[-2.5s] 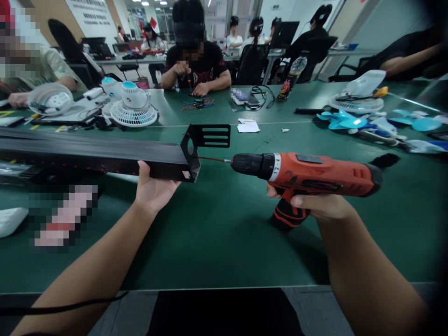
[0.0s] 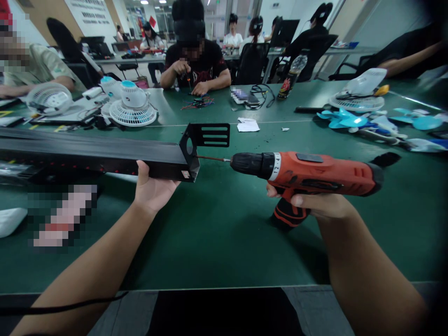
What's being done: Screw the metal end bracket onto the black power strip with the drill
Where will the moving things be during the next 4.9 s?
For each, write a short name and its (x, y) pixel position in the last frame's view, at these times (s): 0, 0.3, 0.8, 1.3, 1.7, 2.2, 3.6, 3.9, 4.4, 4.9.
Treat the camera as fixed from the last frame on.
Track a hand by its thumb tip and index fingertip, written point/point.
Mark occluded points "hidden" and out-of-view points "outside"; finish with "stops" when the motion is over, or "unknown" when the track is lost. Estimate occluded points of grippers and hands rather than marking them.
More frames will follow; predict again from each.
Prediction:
left hand: (138, 154)/(167, 147) (140, 155)/(167, 146) (132, 153)/(165, 146) (135, 153)/(166, 148) (136, 154)/(167, 150) (138, 154)/(167, 150) (135, 153)/(163, 146) (136, 153)/(163, 145) (136, 153)/(162, 141) (137, 153)/(160, 141)

